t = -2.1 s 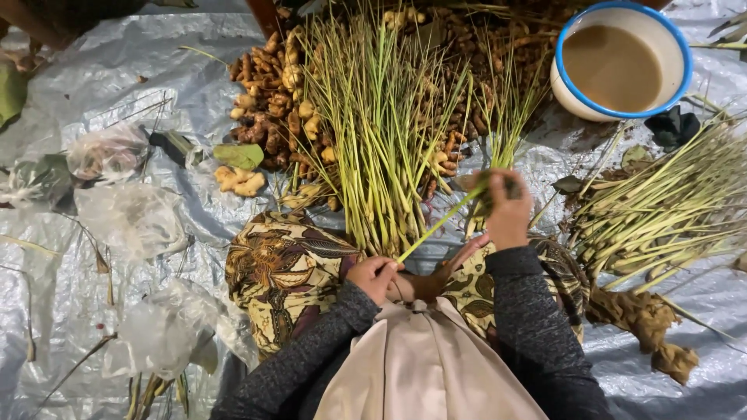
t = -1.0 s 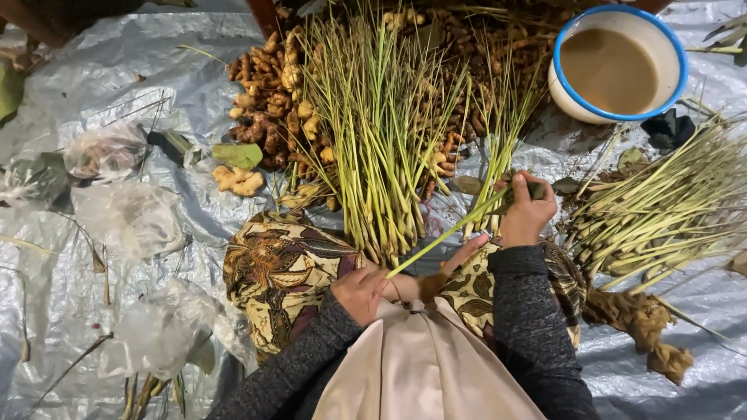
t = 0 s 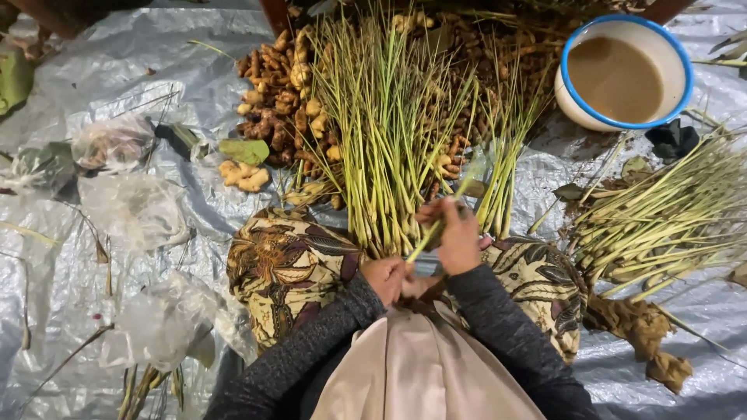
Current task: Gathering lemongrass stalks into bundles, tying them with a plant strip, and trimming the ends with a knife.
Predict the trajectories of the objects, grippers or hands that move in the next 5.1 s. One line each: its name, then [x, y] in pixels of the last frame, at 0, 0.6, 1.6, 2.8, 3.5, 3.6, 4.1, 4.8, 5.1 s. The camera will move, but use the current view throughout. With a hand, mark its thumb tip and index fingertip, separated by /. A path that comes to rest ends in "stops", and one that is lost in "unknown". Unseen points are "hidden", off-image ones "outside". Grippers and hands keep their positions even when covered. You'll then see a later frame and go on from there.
dark green scrubbing cloth: [453, 211] [513, 208] [402, 233] [443, 221] [510, 199] [493, 193] [414, 225] [502, 199] [505, 199]
lemongrass stalk: [453, 203] [469, 237] [385, 135] [478, 128] hidden hidden hidden hidden hidden
lemongrass stalk: hidden hidden hidden hidden hidden hidden [435, 192] [473, 225] [476, 228]
left hand: [409, 262]/[404, 288] [398, 291]/[390, 314] [391, 207]/[400, 207] [392, 204]/[396, 196] [404, 210]/[396, 209] [401, 212]/[399, 209] [399, 247]/[400, 245] [415, 270]/[415, 289] [411, 274]/[413, 295]
right hand: [447, 196]/[435, 206] [543, 181]/[521, 186] [397, 230]/[390, 224] [441, 201]/[438, 204] [514, 196]/[521, 188] [492, 210]/[502, 188] [408, 209]/[407, 213] [513, 184]/[508, 189] [524, 183]/[514, 189]

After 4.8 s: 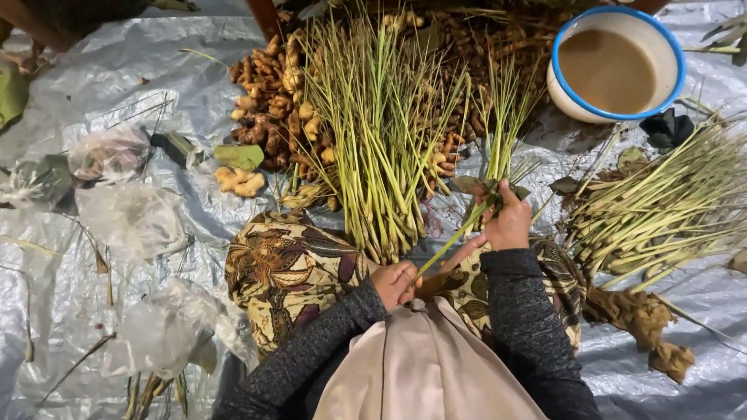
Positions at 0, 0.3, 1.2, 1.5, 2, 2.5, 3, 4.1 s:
dark green scrubbing cloth: [497, 196] [501, 196] [411, 220] [404, 227] [481, 193] [472, 195] [545, 192] [489, 198]
lemongrass stalk: [469, 223] [472, 226] [410, 193] [418, 195] [458, 218] [443, 205] [454, 222] [467, 226]
left hand: [413, 269]/[413, 289] [408, 273]/[411, 294] [372, 249]/[379, 251] [384, 249]/[383, 263] [407, 287]/[391, 299] [389, 252]/[387, 261] [395, 265]/[385, 267] [411, 287]/[403, 305]
right hand: [508, 181]/[503, 186] [519, 179]/[510, 185] [413, 227]/[411, 225] [406, 209]/[402, 220] [492, 178]/[489, 186] [501, 181]/[482, 182] [573, 205]/[545, 187] [504, 181]/[491, 188]

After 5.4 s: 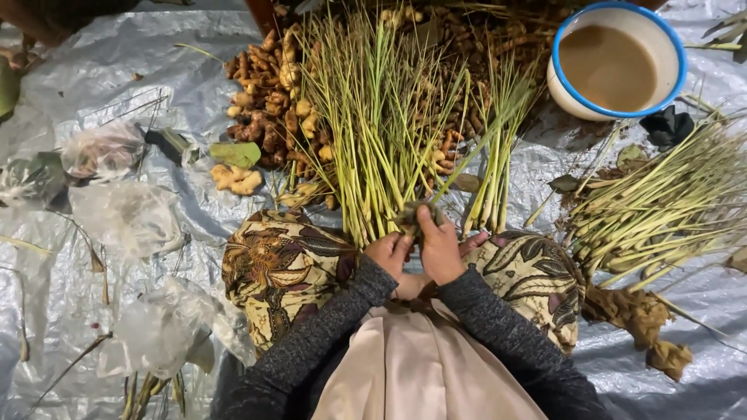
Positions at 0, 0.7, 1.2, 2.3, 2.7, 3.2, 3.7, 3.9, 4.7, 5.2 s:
dark green scrubbing cloth: [416, 218] [408, 231] [400, 233] [469, 192] [428, 216] [508, 195] [528, 190] [525, 189] [462, 195] [394, 228]
lemongrass stalk: [459, 170] [450, 148] [373, 155] hidden hidden hidden hidden hidden hidden hidden
lemongrass stalk: hidden hidden hidden [395, 183] [442, 183] [460, 235] [445, 234] [398, 199] [450, 218] [427, 192]
left hand: [406, 232]/[402, 254] [397, 244]/[397, 255] [388, 204]/[390, 211] [411, 207]/[401, 209] [409, 261]/[405, 258] [395, 292]/[396, 294] [364, 289]/[367, 304] [354, 270]/[364, 280] [411, 279]/[417, 282] [390, 248]/[388, 261]
right hand: [418, 213]/[413, 206] [406, 223]/[403, 215] [394, 234]/[396, 225] [473, 211]/[473, 187] [430, 206]/[420, 207] [524, 184]/[515, 185] [556, 184]/[536, 180] [536, 192]/[528, 180] [475, 184]/[457, 189] [411, 214]/[403, 210]

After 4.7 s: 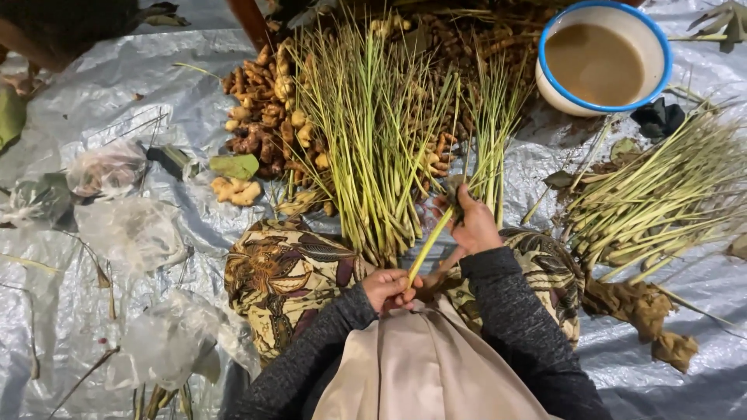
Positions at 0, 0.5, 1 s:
dark green scrubbing cloth: [455, 196] [389, 231] [440, 210]
lemongrass stalk: [445, 219] [420, 195] [444, 206]
left hand: [409, 281]/[415, 284] [387, 252]/[386, 264] [400, 267]/[403, 288]
right hand: [467, 184]/[450, 190] [405, 217]/[398, 213] [437, 209]/[433, 200]

